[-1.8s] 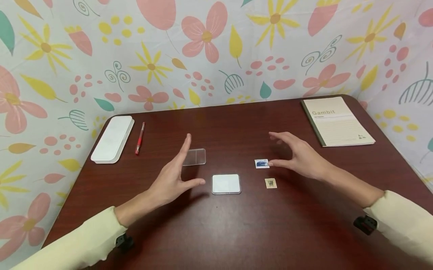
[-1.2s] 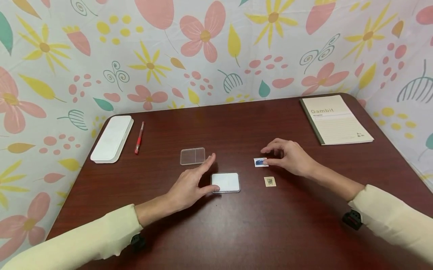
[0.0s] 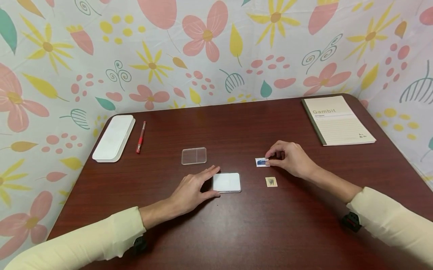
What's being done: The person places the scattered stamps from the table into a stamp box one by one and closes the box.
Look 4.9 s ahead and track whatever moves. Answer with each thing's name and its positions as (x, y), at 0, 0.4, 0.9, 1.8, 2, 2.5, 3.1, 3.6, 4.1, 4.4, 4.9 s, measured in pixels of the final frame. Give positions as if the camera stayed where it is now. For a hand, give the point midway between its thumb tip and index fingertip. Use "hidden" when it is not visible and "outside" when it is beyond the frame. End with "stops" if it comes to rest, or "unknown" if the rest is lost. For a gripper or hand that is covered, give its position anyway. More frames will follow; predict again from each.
white stamp with blue picture: (262, 162) (263, 162) (263, 158) (266, 158) (264, 158) (257, 160) (238, 169) (227, 182) (222, 181) stops
right hand: (274, 161) (273, 161) (274, 159) (277, 158) (275, 156) (268, 159) (249, 168) (237, 180) (233, 179) stops

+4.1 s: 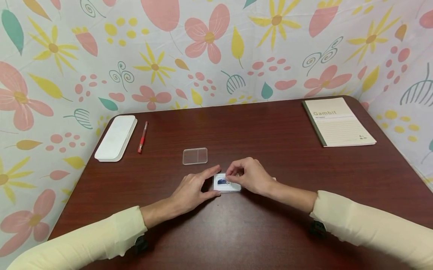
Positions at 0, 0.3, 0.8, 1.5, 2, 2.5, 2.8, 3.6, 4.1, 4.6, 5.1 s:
right hand: (234, 179) (233, 178) (233, 179) (232, 178) (232, 179) (233, 183) (233, 183) (238, 174) (244, 169) (263, 166) (281, 171)

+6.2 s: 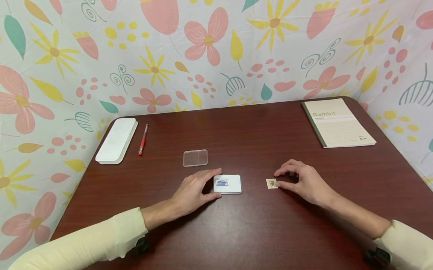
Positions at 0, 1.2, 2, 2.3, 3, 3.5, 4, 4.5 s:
tan stamp with dark picture: (272, 183) (272, 182) (272, 174) (270, 174) (255, 176) (240, 178) (235, 182) (235, 182)
right hand: (283, 181) (282, 182) (282, 175) (281, 174) (264, 176) (250, 179) (243, 181) (242, 181)

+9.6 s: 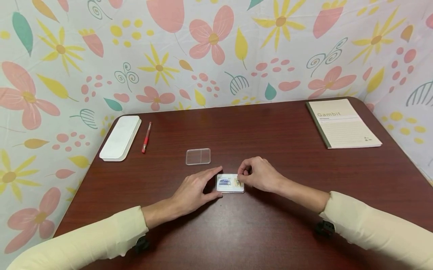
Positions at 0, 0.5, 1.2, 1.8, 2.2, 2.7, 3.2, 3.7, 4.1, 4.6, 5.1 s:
clear plastic box lid: (198, 157) (198, 157) (198, 157) (198, 157) (198, 157) (198, 157) (199, 156) (199, 156) (201, 155) (210, 152) (222, 158)
left hand: (229, 181) (216, 171) (197, 156) (195, 155) (195, 156) (196, 156) (196, 157) (197, 157) (199, 156) (208, 153) (220, 159)
right hand: (248, 178) (242, 163) (223, 155) (213, 155) (213, 154) (213, 155) (213, 155) (213, 155) (215, 153) (225, 151) (238, 157)

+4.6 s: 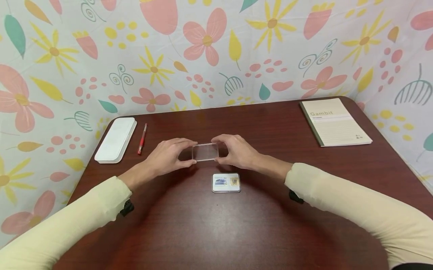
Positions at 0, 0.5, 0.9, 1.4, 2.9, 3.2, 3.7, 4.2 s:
clear plastic box lid: (205, 152) (217, 158) (223, 167) (226, 177) (226, 182) stops
left hand: (203, 153) (215, 159) (220, 168) (223, 177) (224, 183) stops
right hand: (220, 151) (233, 157) (239, 167) (243, 176) (244, 182) stops

